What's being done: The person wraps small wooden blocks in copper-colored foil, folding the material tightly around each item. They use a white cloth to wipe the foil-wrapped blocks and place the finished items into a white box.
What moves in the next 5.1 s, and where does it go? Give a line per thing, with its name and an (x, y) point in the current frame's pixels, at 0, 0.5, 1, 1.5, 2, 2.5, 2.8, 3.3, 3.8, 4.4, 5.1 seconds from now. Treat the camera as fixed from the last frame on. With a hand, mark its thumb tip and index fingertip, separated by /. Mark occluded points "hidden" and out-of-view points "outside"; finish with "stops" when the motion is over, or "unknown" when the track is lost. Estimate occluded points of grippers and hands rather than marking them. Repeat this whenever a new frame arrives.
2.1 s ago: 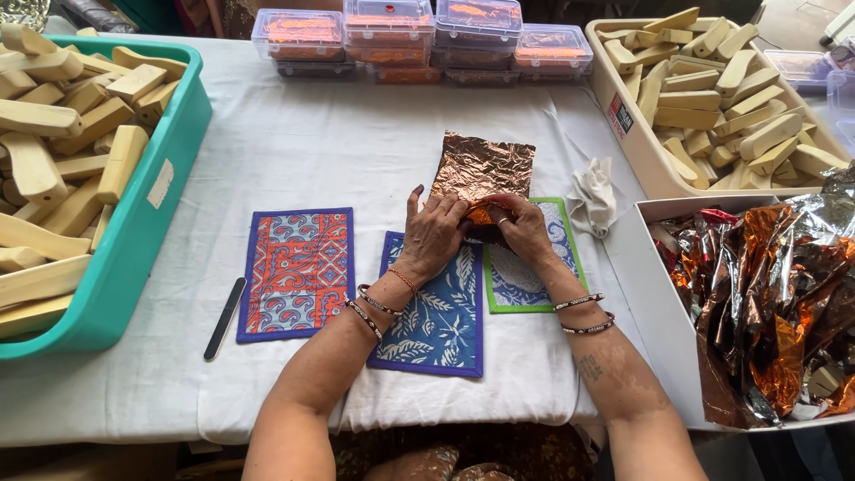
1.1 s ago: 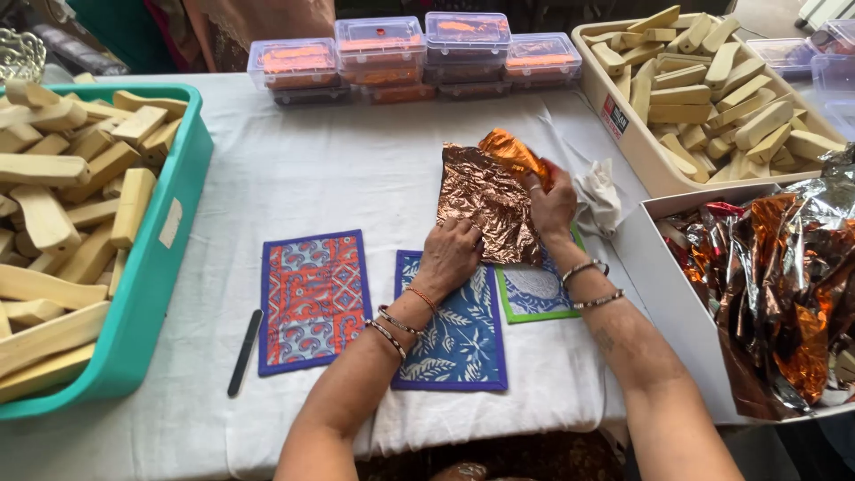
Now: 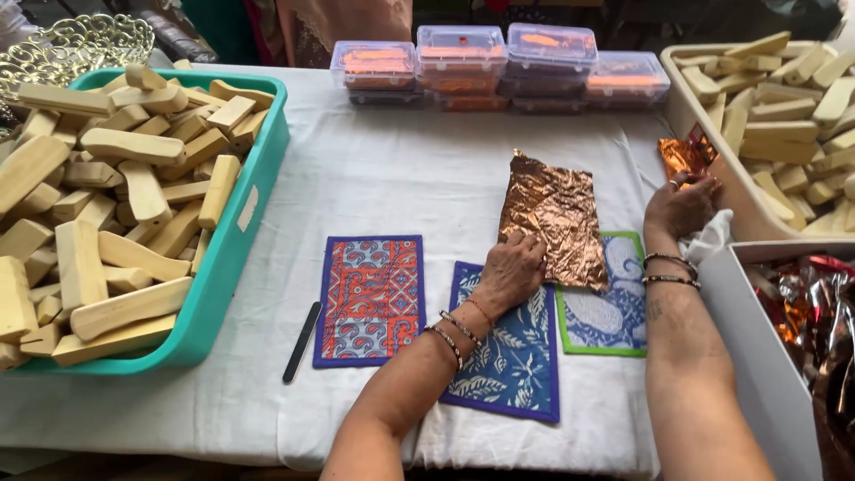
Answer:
copper and silver foil sheet: (552, 222) (548, 225) (542, 214) (543, 218) (542, 213) (552, 219) (553, 215) (556, 215) (550, 209) (559, 213) (537, 179)
white cloth: (709, 237) (711, 252) (547, 220) (573, 174) (553, 146) (564, 176) (589, 176) (613, 228) (600, 243) (631, 237) (636, 239)
left hand: (540, 264)/(534, 257) (554, 273)/(534, 257) (548, 276)/(542, 247) (546, 266)/(537, 252) (549, 265)/(541, 250) (552, 266)/(543, 248) (553, 265)/(545, 242) (554, 273)/(543, 247) (544, 271)/(536, 248) (537, 241)/(535, 238) (477, 206)/(449, 184)
right hand: (689, 171)/(713, 177) (638, 233)/(647, 226) (542, 209)/(548, 201) (544, 179)/(544, 162) (562, 155)/(571, 144) (573, 181)/(583, 166) (589, 175)/(600, 172) (623, 224)/(625, 216) (577, 234)/(584, 217) (614, 230)/(619, 217) (621, 228)/(626, 216)

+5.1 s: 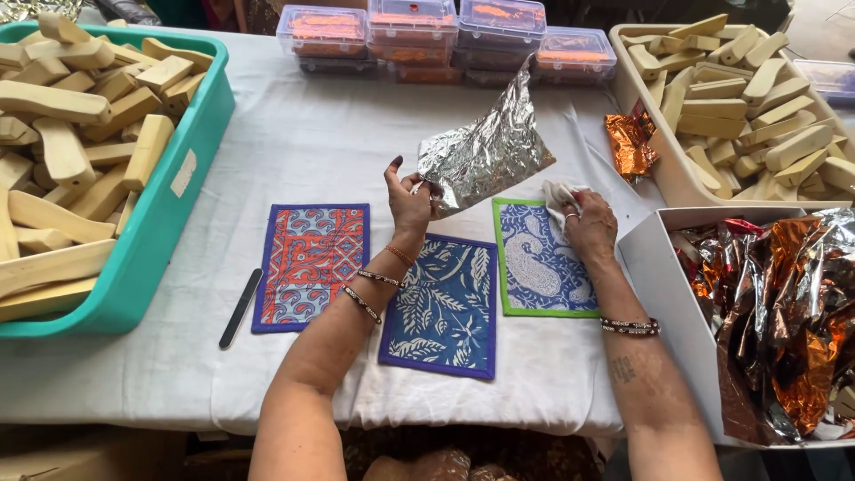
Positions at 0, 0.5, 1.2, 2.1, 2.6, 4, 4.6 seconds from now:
copper and silver foil sheet: (488, 154) (521, 200) (473, 193) (493, 213) (500, 202) (486, 198) (486, 197)
white cloth: (561, 200) (578, 201) (564, 200) (532, 196) (472, 217) (499, 206) (492, 208)
left hand: (428, 180)/(401, 157) (466, 217)/(479, 196) (479, 235)/(463, 208) (500, 259)/(499, 221) (500, 258)/(499, 232) (495, 246)/(490, 212) (493, 242)/(487, 215)
right hand: (568, 204)/(573, 192) (574, 202)/(577, 191) (571, 202)/(576, 194) (536, 207)/(540, 192) (482, 224)/(478, 200) (493, 233)/(490, 210) (495, 232)/(491, 214)

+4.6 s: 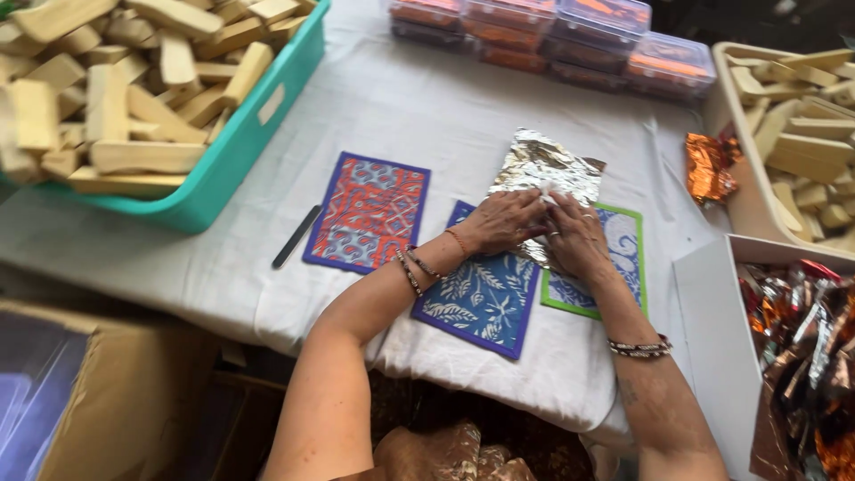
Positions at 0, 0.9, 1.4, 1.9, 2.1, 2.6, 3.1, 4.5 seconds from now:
white cloth: (549, 198) (538, 209) (538, 208) (539, 210) (541, 208) (543, 216) (564, 206) (538, 188)
pale wooden block: (144, 156) (154, 152) (158, 141) (474, 142) (516, 135) (524, 191) (552, 175) hidden
pale wooden block: hidden hidden (153, 112) (447, 176) (517, 177) (526, 201) (552, 188) hidden
left hand: (543, 231)/(543, 204) (189, 167)/(134, 125) (184, 152)/(155, 129) (474, 158)/(456, 131) (521, 150)/(499, 137) (516, 215)/(514, 173) (540, 209)/(540, 170) (527, 225)/(540, 157)
right hand: (546, 223)/(547, 204) (548, 220)/(550, 200) (551, 221)/(552, 202) (551, 222)/(551, 204) (550, 221)/(549, 201) (550, 221)/(552, 199) (573, 204)/(571, 197) (535, 206)/(544, 191)

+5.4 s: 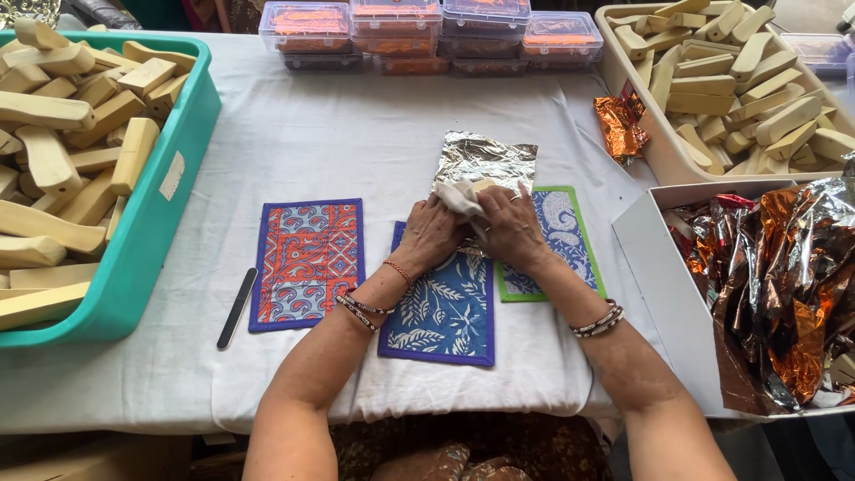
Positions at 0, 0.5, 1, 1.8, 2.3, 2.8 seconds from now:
white cloth: (460, 200) (516, 161) (507, 176) (518, 166) (500, 179) (519, 164)
left hand: (464, 226)/(461, 210) (473, 229)/(457, 206) (473, 231)/(465, 203) (477, 234)/(463, 202) (476, 228)/(461, 201) (456, 200)/(459, 167)
right hand: (472, 220)/(475, 199) (526, 178)/(531, 176) (516, 198)/(520, 187) (525, 186)/(533, 186) (507, 201)/(513, 198) (527, 181)/(531, 183)

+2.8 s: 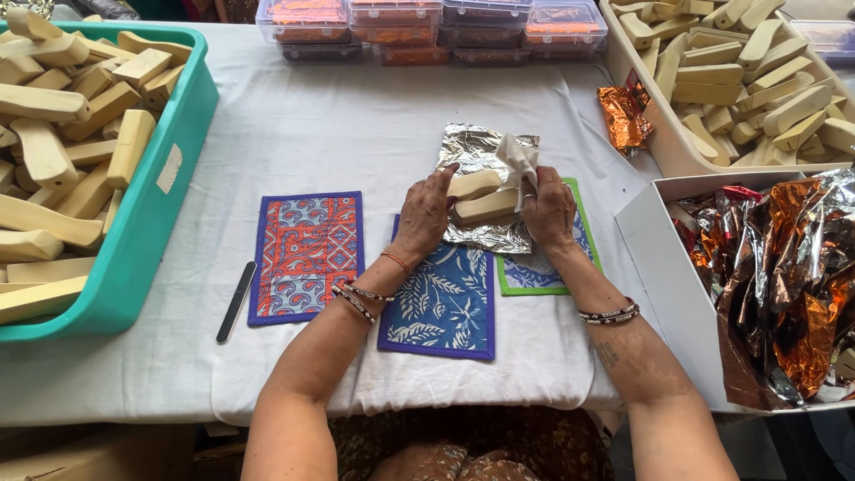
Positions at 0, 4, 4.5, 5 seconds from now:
white cloth: (517, 159) (485, 181) stops
right hand: (525, 176)/(529, 178) (494, 199)/(501, 183) stops

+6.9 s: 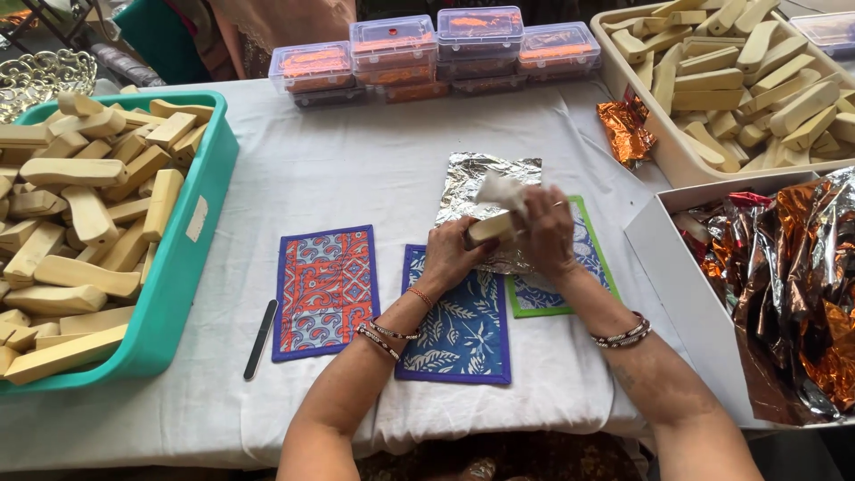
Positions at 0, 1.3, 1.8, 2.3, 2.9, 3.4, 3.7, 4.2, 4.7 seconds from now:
white cloth: (501, 191) (481, 209) (491, 209) (509, 184) (481, 206) (457, 222) (497, 194) (455, 226) (538, 181)
left hand: (496, 246)/(480, 232) (493, 243)/(479, 228) (487, 234)/(481, 226) (498, 256)/(491, 228) (473, 227)/(473, 226) (483, 252)/(461, 221) (493, 255)/(467, 224) (482, 249)/(474, 235) (491, 256)/(469, 221)
right hand: (517, 207)/(523, 195) (489, 241)/(496, 213) (507, 211)/(512, 207) (519, 199)/(525, 203) (492, 223)/(497, 216) (479, 230)/(484, 216) (506, 210)/(515, 204) (469, 241)/(469, 217) (546, 198)/(556, 168)

